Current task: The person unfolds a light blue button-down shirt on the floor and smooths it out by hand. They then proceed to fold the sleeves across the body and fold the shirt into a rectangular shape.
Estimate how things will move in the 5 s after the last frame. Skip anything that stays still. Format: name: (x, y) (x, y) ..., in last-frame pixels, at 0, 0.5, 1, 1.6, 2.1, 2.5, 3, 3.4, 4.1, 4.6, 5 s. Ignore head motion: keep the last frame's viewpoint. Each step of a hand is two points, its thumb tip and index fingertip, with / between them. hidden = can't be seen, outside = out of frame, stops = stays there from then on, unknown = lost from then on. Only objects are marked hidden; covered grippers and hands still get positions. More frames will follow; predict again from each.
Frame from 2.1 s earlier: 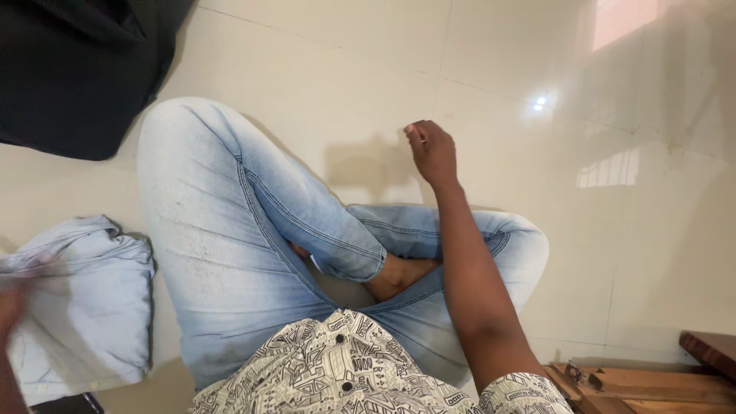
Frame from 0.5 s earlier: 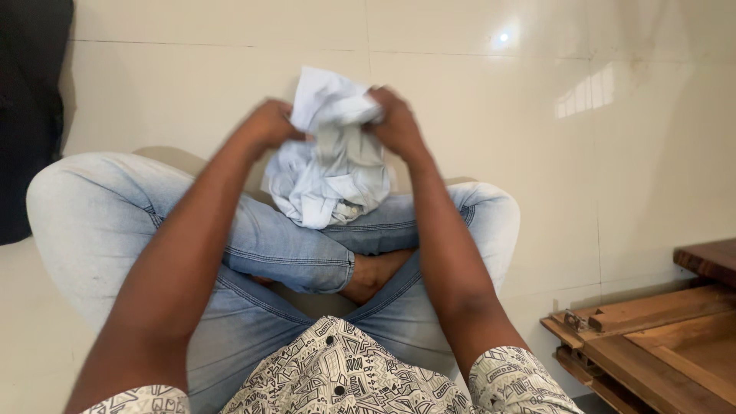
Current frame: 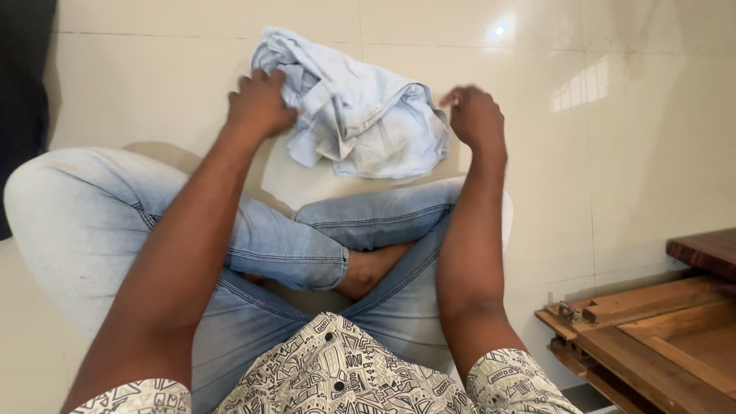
light blue button-down shirt: (351, 109) (349, 112) (352, 62) (326, 65) (342, 89) (373, 79) (359, 103) (354, 93) (335, 102) (334, 97) (342, 91)
left hand: (298, 113)/(278, 77) (281, 111)/(286, 101) (198, 13)/outside (179, 33)/(139, 14) (316, 126)/(280, 79) (332, 82)/(296, 47) (263, 74)/(258, 62) (325, 133)/(330, 73) (293, 73)/(290, 56) (328, 135)/(317, 92) (288, 59)/(296, 49)
right hand: (455, 115)/(441, 106) (362, 124)/(353, 107) (441, 74)/(452, 57) (460, 62)/(493, 42) (367, 112)/(396, 62) (423, 61)/(423, 48) (490, 98)/(491, 87) (388, 144)/(396, 77) (407, 76)/(411, 57) (407, 69)/(402, 64) (429, 91)/(427, 67)

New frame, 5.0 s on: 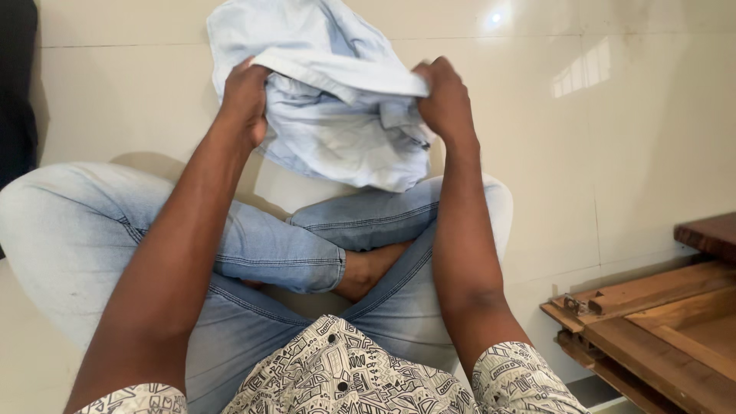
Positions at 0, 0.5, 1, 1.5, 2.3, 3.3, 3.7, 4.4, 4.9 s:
light blue button-down shirt: (331, 94) (297, 70) (263, 225) (329, 57) (335, 40) (337, 60) (344, 60) (355, 60) (321, 61)
left hand: (275, 66)/(283, 56) outside/(138, 7) (156, 122)/(162, 98) (227, 30)/outside (283, 101)/(279, 59) (271, 80)/(261, 71) (271, 62)/(267, 63) (261, 66)/(243, 34) (249, 34)/outside
right hand: (418, 89)/(414, 66) (455, 82)/(464, 54) (393, 173)/(400, 154) (459, 49)/(473, 28) (396, 104)/(405, 69) (514, 94)/(511, 96) (417, 112)/(429, 111) (363, 150)/(373, 109) (370, 40)/outside

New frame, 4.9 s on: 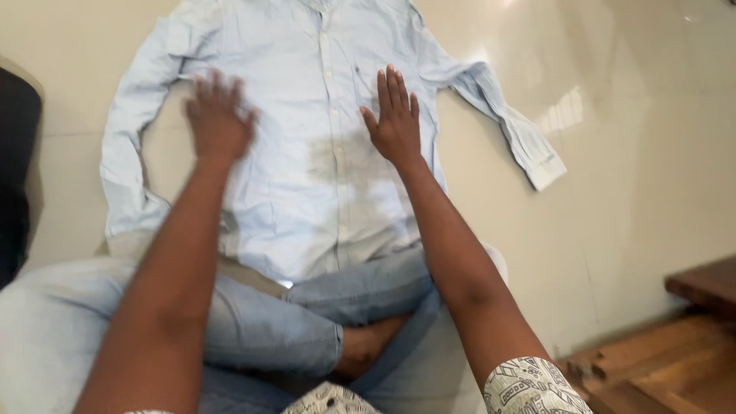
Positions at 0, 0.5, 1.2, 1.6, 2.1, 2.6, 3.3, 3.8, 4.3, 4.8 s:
light blue button-down shirt: (322, 129) (322, 129) (318, 132) (321, 137) (325, 112) (334, 119) (335, 128) (330, 133) stops
left hand: (252, 115)/(235, 84) (257, 117)/(234, 77) (213, 190)/(194, 182) (345, 201)/(341, 164) (349, 134)/(343, 99) (306, 180)/(297, 138) (242, 203)/(230, 207) (235, 207)/(220, 199) (278, 213)/(258, 158) (269, 208)/(245, 146)
right hand: (364, 117)/(383, 81) (382, 128)/(397, 104) (435, 201)/(437, 192) (379, 202)/(397, 156) (414, 130)/(423, 116) (435, 190)/(439, 186) (463, 217)/(458, 212) (417, 218)/(423, 170) (405, 197)/(419, 162) (397, 191)/(411, 156)

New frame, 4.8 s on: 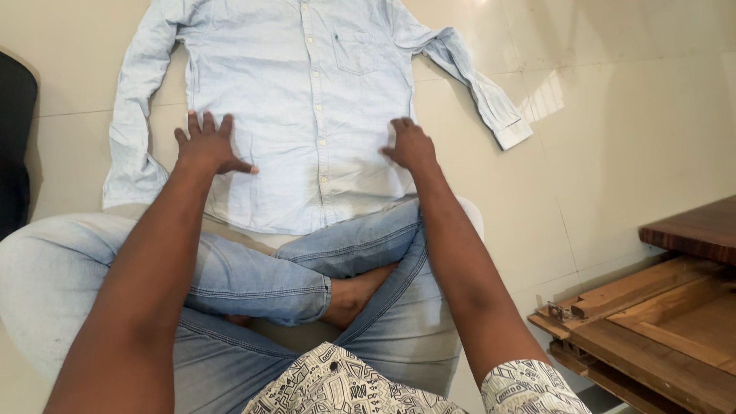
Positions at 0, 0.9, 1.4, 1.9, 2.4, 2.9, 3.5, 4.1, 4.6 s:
light blue button-down shirt: (305, 101) (305, 101) (310, 98) (311, 101) (309, 96) (309, 96) (309, 96) (336, 88) (337, 87)
left hand: (256, 174)/(227, 113) (237, 81)/(207, 55) (170, 20)/(154, 33) (133, 2)/outside (227, 47)/(195, 9) (252, 170)/(238, 123) (235, 133)/(218, 94) (263, 133)/(255, 128) (187, 115)/(172, 68)
right hand: (382, 155)/(395, 120) (365, 146)/(382, 101) (367, 151)/(381, 98) (369, 150)/(383, 96) (366, 157)/(382, 99) (363, 148)/(376, 108) (287, 224)/(270, 182) (372, 159)/(362, 154) (335, 164)/(326, 155)

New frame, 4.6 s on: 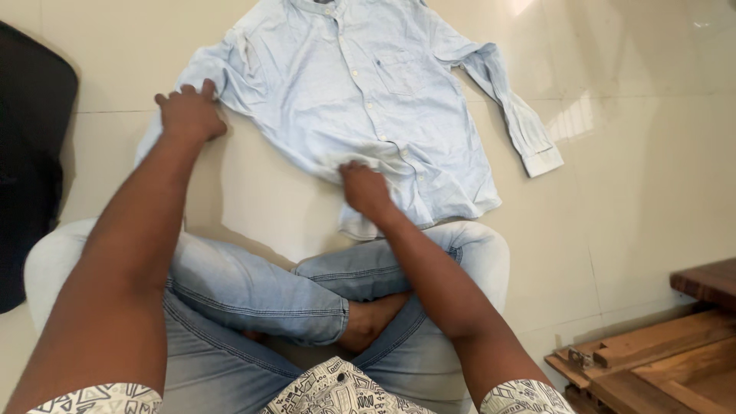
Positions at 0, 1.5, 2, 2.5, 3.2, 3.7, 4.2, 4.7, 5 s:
light blue button-down shirt: (359, 106) (288, 143) (329, 112) (334, 116) (325, 135) (318, 134) (303, 124) (302, 114) (289, 115)
left hand: (216, 125)/(205, 81) (119, 0)/outside (265, 139)/(239, 95) (257, 175)/(240, 115) (255, 202)/(253, 165) (239, 74)/(228, 52) (217, 20)/outside (240, 63)/(215, 30) (235, 59)/(209, 28)
right hand: (351, 180)/(343, 171) (454, 127)/(438, 114) (424, 138)/(432, 141) (484, 138)/(505, 126) (409, 186)/(418, 153) (388, 151)/(396, 134) (433, 90)/(436, 89) (432, 77)/(439, 67) (352, 139)/(350, 132)

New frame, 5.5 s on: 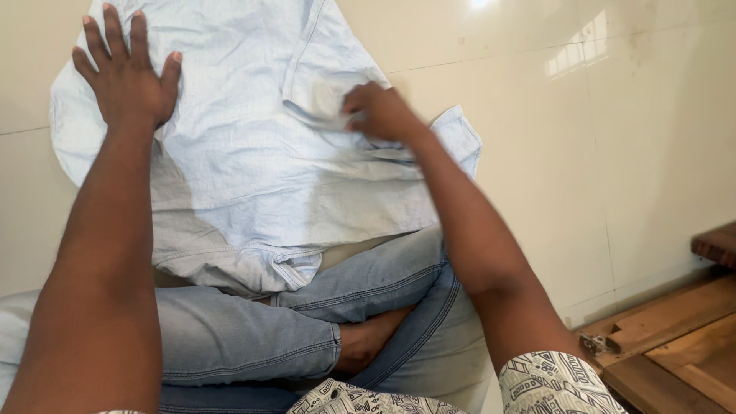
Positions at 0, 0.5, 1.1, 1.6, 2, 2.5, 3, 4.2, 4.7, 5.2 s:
light blue button-down shirt: (259, 124) (267, 119) (267, 111) (289, 115) (299, 116) (305, 126) (294, 128) (291, 116) (288, 99) (302, 118)
left hand: (178, 55)/(137, 16) (189, 53)/(148, 13) (222, 136)/(196, 110) (272, 239)/(267, 205) (284, 238)/(313, 214) (287, 244)/(306, 233) (278, 201)/(271, 176) (153, 175)/(133, 178) (150, 147)/(155, 133) (143, 146)/(125, 136)
right hand: (352, 127)/(353, 114) (394, 84)/(406, 57) (447, 107)/(466, 115) (488, 137)/(486, 143) (462, 161)/(460, 159) (457, 185)/(470, 186) (481, 133)/(484, 135) (305, 243)/(296, 232) (344, 170)/(344, 178) (333, 258)/(323, 220)

